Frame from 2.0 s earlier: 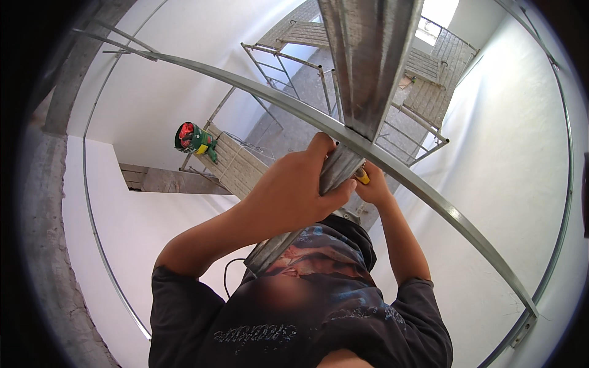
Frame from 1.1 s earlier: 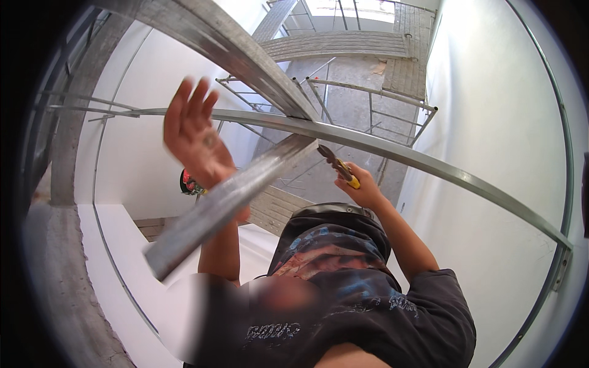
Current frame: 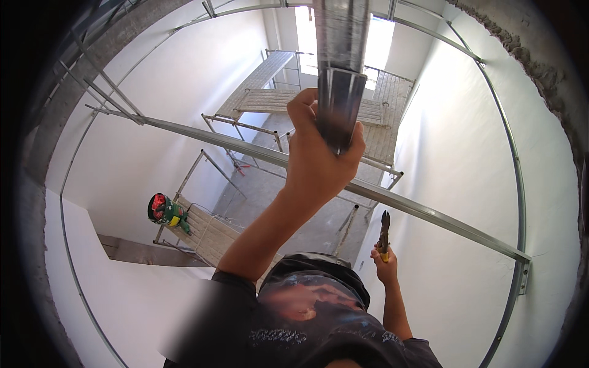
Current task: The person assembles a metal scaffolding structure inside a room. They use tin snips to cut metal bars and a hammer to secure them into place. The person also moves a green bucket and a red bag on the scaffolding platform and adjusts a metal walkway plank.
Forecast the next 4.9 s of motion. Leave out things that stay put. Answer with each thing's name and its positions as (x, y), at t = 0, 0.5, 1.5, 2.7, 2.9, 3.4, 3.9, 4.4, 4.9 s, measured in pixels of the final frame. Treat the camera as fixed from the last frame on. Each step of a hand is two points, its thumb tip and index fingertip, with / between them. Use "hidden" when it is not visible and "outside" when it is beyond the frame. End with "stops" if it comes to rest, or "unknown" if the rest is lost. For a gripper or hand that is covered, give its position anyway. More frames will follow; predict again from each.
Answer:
galvanized metal channel bar: (339, 92) (343, 109) stops
yellow-handled tin snips: (384, 239) (339, 225) (221, 273) (173, 132) (182, 125) (188, 116) stops
wooden-handled claw hammer: hidden hidden hidden (330, 230) (323, 235) (295, 228) (281, 218) (294, 230) (288, 228)
left hand: (360, 127)/(319, 91) (298, 208)/(258, 186) (212, 252)/(213, 252) (199, 132)/(203, 115) (206, 133)/(201, 123) (212, 125)/(196, 119) stops
right hand: (373, 251)/(375, 248) (335, 251)/(336, 243) (310, 273)/(311, 278) (320, 231)/(327, 231) (318, 239)/(318, 232) (306, 231)/(296, 217) (290, 220)/(280, 207) (301, 227)/(292, 216) (300, 226)/(287, 211)

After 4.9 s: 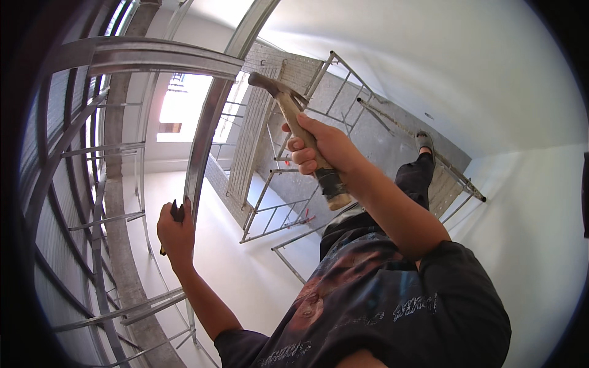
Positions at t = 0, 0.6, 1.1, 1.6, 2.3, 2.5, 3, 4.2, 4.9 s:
yellow-handled tin snips: (174, 221) (175, 221) (175, 221) (178, 222) (247, 257) (311, 227) (335, 168) hidden (329, 192)
wooden-handled claw hammer: (303, 133) (309, 125) (300, 123) (304, 120) (366, 130) (342, 146) (334, 138) (353, 216) (346, 189)
left hand: (186, 202)/(180, 218) (188, 201)/(181, 216) (187, 202)/(182, 217) (190, 201)/(184, 214) (253, 229)/(249, 225) (325, 190)/(314, 169) (337, 124)/(329, 126) (358, 205)/(350, 207) (352, 182)/(344, 183)
right hand: (298, 115)/(282, 131) (309, 108)/(293, 120) (303, 111)/(287, 125) (307, 102)/(289, 116) (365, 161)/(368, 144) (352, 190)/(357, 157) unknown

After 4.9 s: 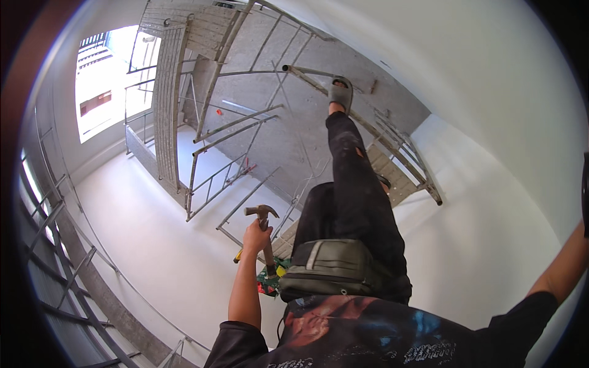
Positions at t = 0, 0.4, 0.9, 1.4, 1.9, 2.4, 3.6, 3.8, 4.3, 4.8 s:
yellow-handled tin snips: (247, 247) (250, 222) (259, 230) (254, 228) (215, 226) (156, 160) (143, 100) (141, 97) (142, 78) (149, 58)
wooden-handled claw hammer: (265, 237) (270, 209) (277, 210) (269, 194) (230, 194) (174, 139) (155, 81) (152, 77) (149, 64) (150, 55)
left hand: (271, 229)/(263, 226) (276, 203)/(268, 201) (278, 199)/(273, 200) (266, 183)/(263, 187) (228, 184)/(225, 186) (177, 127)/(175, 129) (156, 75)/(158, 81) (153, 72)/(155, 79) (149, 62)/(153, 66) (147, 54)/(153, 56)

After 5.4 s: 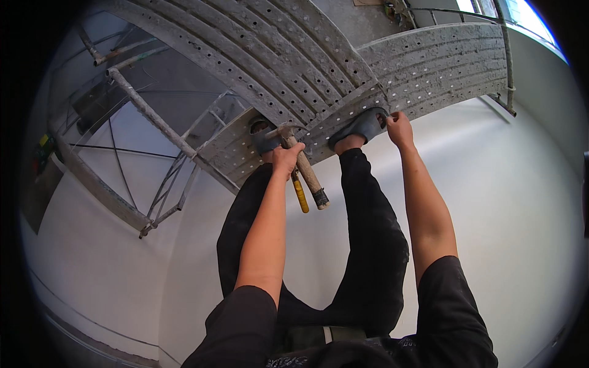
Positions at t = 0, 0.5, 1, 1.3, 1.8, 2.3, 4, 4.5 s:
yellow-handled tin snips: (299, 189) (303, 136) (315, 192) (329, 221) (349, 229) (357, 234) hidden outside
wooden-handled claw hammer: (302, 164) (305, 107) (310, 169) (321, 198) (341, 210) (342, 219) (321, 367) outside
perforated metal walkway plank: (253, 41) (258, 50) (262, 50) (252, 33) (219, 7) outside outside (161, 11)
left hand: (301, 145)/(297, 147) (303, 94)/(298, 97) (302, 152)/(297, 151) (312, 181)/(311, 184) (333, 184)/(330, 183) (331, 197)/(329, 194) (307, 327)/(296, 314) outside
right hand: (388, 118)/(393, 116) (380, 99)/(388, 91) (389, 101)/(394, 96) (402, 123)/(411, 114) (445, 176)/(457, 138) (474, 185)/(476, 136) (458, 141)/(450, 121) (373, 155)/(364, 142)

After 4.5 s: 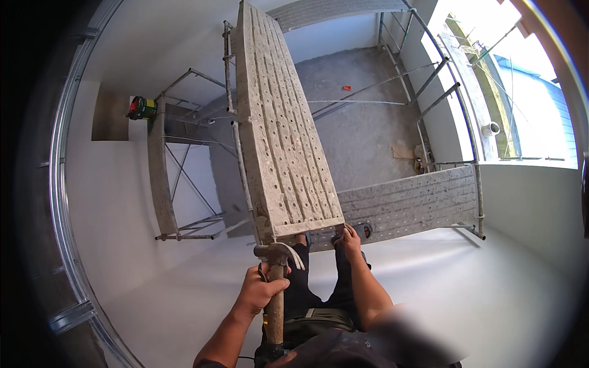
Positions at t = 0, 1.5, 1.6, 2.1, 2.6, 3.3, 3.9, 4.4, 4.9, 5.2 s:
yellow-handled tin snips: (265, 308) (319, 212) (316, 215) (324, 212) (386, 203) (425, 196) (425, 196) (425, 196) hidden hidden
wooden-handled claw hammer: (276, 294) (339, 213) (334, 215) (340, 210) (396, 208) (427, 214) (427, 214) (427, 214) hidden hidden
perforated metal walkway plank: (279, 120) (348, 123) (351, 126) (346, 125) (345, 127) (351, 129) (363, 120) (355, 91) (385, 95) (395, 101)
left hand: (287, 282)/(289, 271) (390, 227)/(388, 223) (381, 227)/(379, 222) (384, 214)/(381, 209) (424, 209)/(417, 202) (331, 216)/(339, 212) (361, 208)/(370, 210) (385, 211)/(389, 210) (354, 186)/(343, 188) (366, 185)/(365, 187)
right hand: (344, 227)/(343, 223) (326, 230)/(329, 231) (329, 230)/(333, 236) (320, 232)/(324, 234) (319, 234)/(318, 229) (331, 238)/(329, 237) (339, 231)/(365, 227) (392, 218)/(389, 212) (400, 215)/(404, 214) (427, 205)/(418, 205)

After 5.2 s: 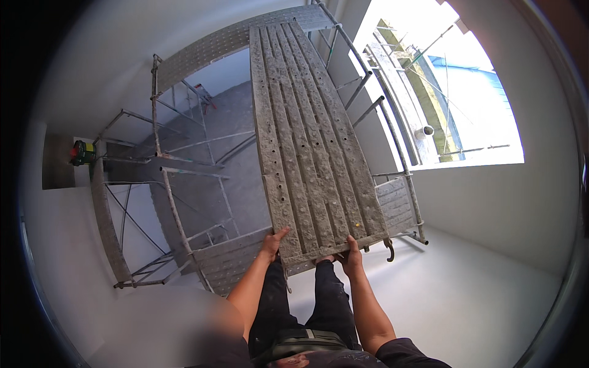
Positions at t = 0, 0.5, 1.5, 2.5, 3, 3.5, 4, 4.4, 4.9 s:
perforated metal walkway plank: (306, 138) (326, 139) (350, 119) (327, 124) (333, 133) (366, 123) (382, 128) (380, 140) (383, 158)
left hand: (285, 228)/(286, 228) (330, 219)/(328, 214) (390, 195)/(376, 192) (321, 219)/(321, 213) (313, 216)/(313, 218) (352, 207)/(357, 215) (371, 192)/(368, 201) (368, 196)/(367, 202) (355, 206)/(354, 214)
right hand: (350, 237)/(342, 237) (371, 247)/(382, 243) (359, 243)/(372, 234) (410, 173)/(396, 185) (392, 156)/(384, 168) (427, 136)/(423, 143) (433, 146)/(427, 154) (441, 199)/(437, 205) (413, 206)/(404, 208)

